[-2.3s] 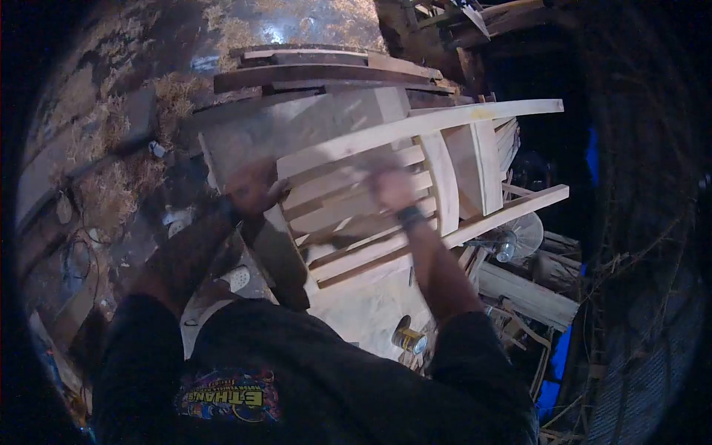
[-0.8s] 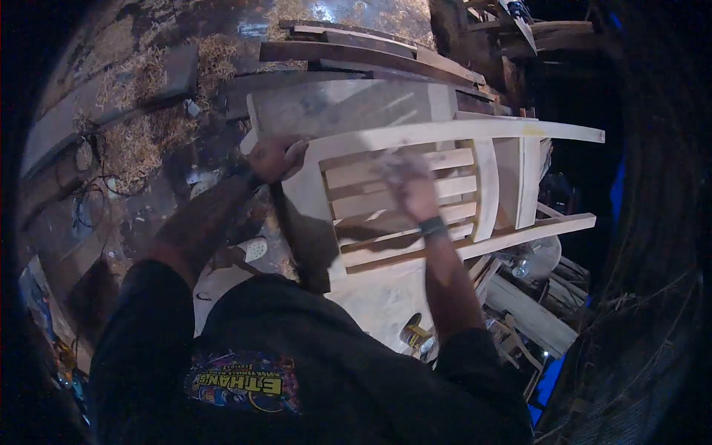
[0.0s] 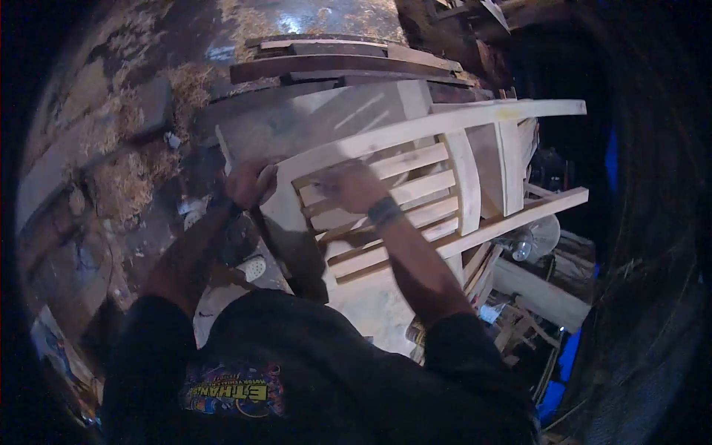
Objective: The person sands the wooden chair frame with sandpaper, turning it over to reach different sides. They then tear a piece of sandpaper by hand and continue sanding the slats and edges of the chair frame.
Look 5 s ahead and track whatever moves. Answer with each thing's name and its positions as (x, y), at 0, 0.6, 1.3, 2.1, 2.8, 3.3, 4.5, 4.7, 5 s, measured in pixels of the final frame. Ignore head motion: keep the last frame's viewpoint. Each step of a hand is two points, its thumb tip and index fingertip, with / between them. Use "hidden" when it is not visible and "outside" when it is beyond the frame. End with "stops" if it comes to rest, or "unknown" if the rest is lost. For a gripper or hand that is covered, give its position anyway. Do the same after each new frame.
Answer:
folded grey-green sandpaper: (327, 184) (360, 228) (397, 261) (372, 177) (419, 169) (372, 175) (369, 184) (405, 202) (414, 205)
left hand: (273, 167)/(275, 163) (288, 169)/(284, 156) (404, 168)/(431, 161) (355, 177)/(381, 173) (413, 158)/(415, 174) (366, 162)/(367, 188) (363, 170)/(360, 195) (396, 182)/(396, 210) (407, 195)/(408, 216)
right hand: (331, 186)/(328, 181) (368, 239)/(361, 221) (420, 260)/(402, 241) (355, 203)/(368, 189) (357, 268)/(375, 281) (355, 267)/(375, 281) stops

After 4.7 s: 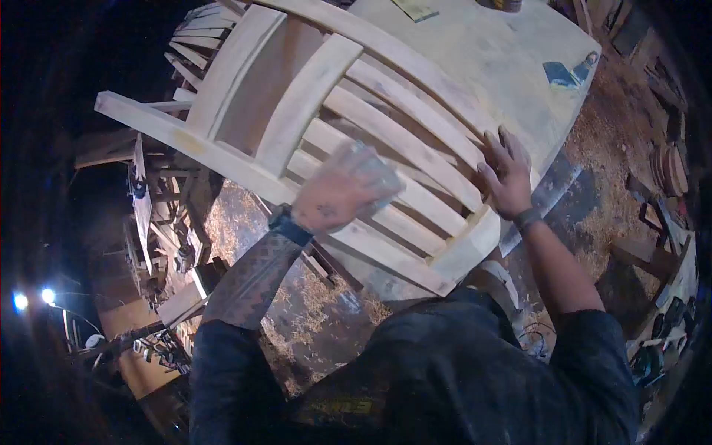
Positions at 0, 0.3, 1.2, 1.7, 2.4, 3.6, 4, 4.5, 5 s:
folded grey-green sandpaper: (380, 178) (377, 166) (453, 174) (293, 132) (319, 80) (273, 202) (166, 122) (202, 138) (258, 172)
left hand: (369, 207)/(397, 186) (373, 186)/(393, 164) (437, 179)/(448, 164) (298, 133)/(281, 131) (334, 87)/(296, 75) (299, 209)/(269, 187) (178, 118)/(152, 120) (216, 130)/(183, 129) (273, 163)/(235, 160)
right hand: (484, 166)/(489, 134) (485, 167)/(489, 135) (485, 169)/(489, 137) (486, 168)/(490, 135) (485, 167)/(488, 135) (422, 116)/(421, 73) (404, 112)/(399, 67) (411, 125)/(408, 84) (413, 125)/(412, 87)

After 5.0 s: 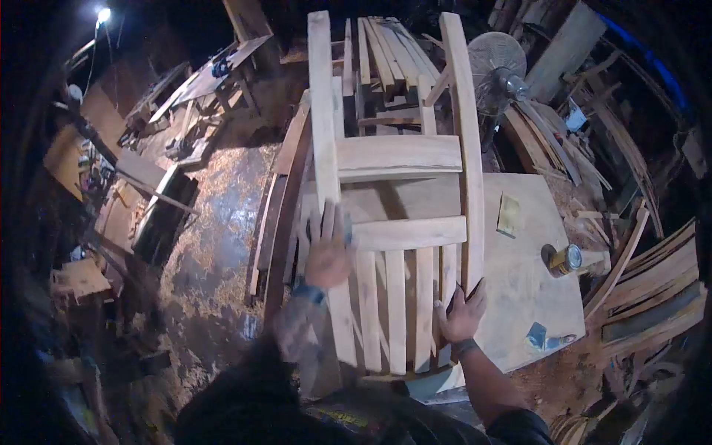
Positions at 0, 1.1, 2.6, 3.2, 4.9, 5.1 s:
folded grey-green sandpaper: (340, 231) (330, 70) (332, 147) (345, 327) (328, 206) (343, 348)
left hand: (354, 239)/(337, 206) (345, 74)/(327, 51) (346, 157)/(327, 124) (359, 335)/(328, 311) (340, 228)/(328, 211) (347, 345)/(341, 334)
right hand: (439, 304)/(460, 284) (438, 304)/(459, 288) (438, 306)/(465, 285) (441, 245)/(447, 208) (425, 247)/(420, 213) (425, 248)/(418, 216)

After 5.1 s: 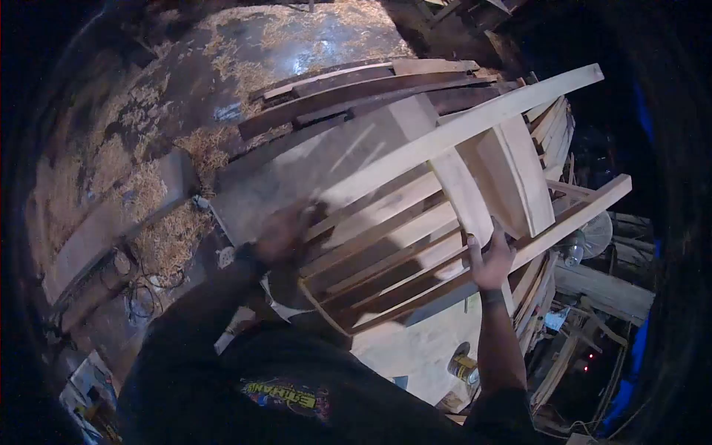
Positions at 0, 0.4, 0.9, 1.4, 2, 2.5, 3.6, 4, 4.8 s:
folded grey-green sandpaper: (311, 214) (456, 130) (272, 241) (265, 245) (263, 241) (264, 244) (297, 226) (425, 358) (576, 218)
left hand: (320, 217)/(325, 203) (446, 153)/(441, 149) (282, 250)/(281, 222) (277, 251)/(281, 228) (274, 259)/(274, 227) (268, 254)/(274, 227) (296, 226)/(303, 215) (412, 324)/(425, 315) (479, 244)/(489, 220)
right hand: (470, 239)/(491, 218) (470, 238)/(486, 220) (471, 237)/(489, 219) (482, 239)/(494, 227) (478, 237)/(488, 227) (473, 238)/(487, 220) (397, 278)/(423, 267) (419, 351)/(438, 339) (574, 219)/(574, 227)

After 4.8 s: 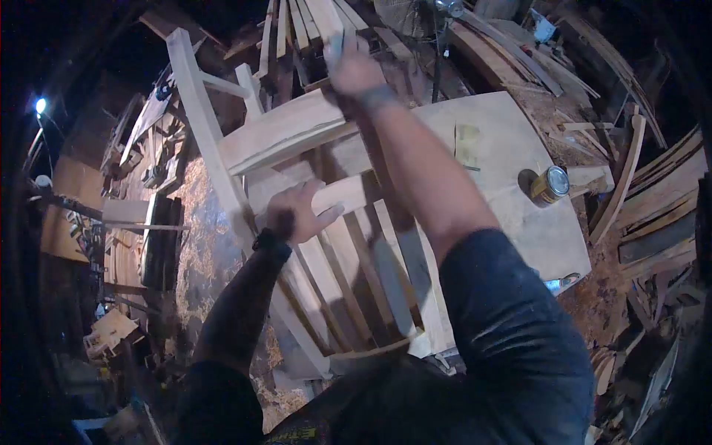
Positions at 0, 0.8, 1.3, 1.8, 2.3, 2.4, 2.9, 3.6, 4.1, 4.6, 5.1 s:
folded grey-green sandpaper: (336, 48) (324, 22) (396, 221) (418, 269) (377, 144) (401, 225) (398, 213) (432, 343) (426, 269) (415, 230) (431, 288)
left hand: (338, 209)/(319, 188) (335, 208)/(320, 186) (334, 207)/(320, 186) (334, 207)/(318, 185) (335, 203)/(316, 179) (334, 200)/(317, 179) (332, 195)/(315, 174) (334, 193)/(318, 171) (335, 200)/(316, 169) (336, 203)/(316, 179) (333, 203)/(315, 187)
right hand: (331, 57)/(354, 45) (317, 42)/(328, 20) (391, 231)/(391, 196) (409, 277)/(419, 239) (370, 168)/(387, 140) (395, 235)/(412, 199) (392, 234)/(410, 202) (422, 349)/(435, 332) (422, 276)/(426, 261) (408, 235)/(415, 215) (434, 287)/(436, 265)

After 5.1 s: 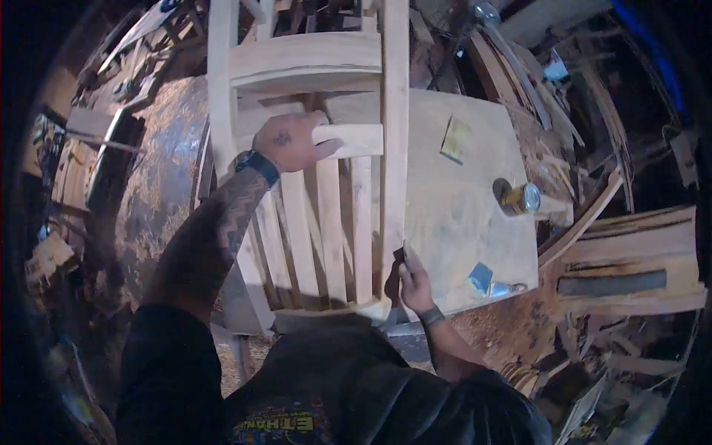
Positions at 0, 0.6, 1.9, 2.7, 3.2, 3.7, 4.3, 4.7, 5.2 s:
folded grey-green sandpaper: (400, 258) (388, 94) (383, 128) (394, 177) (389, 92) (386, 118) (377, 45) (385, 52) (391, 59)
right hand: (405, 258)/(410, 237) (402, 108)/(383, 105) (403, 152)/(382, 152) (405, 187)/(386, 184) (409, 105)/(380, 96) (406, 118)/(381, 108) (409, 48)/(376, 40) (411, 72)/(382, 65) (420, 66)/(393, 62)

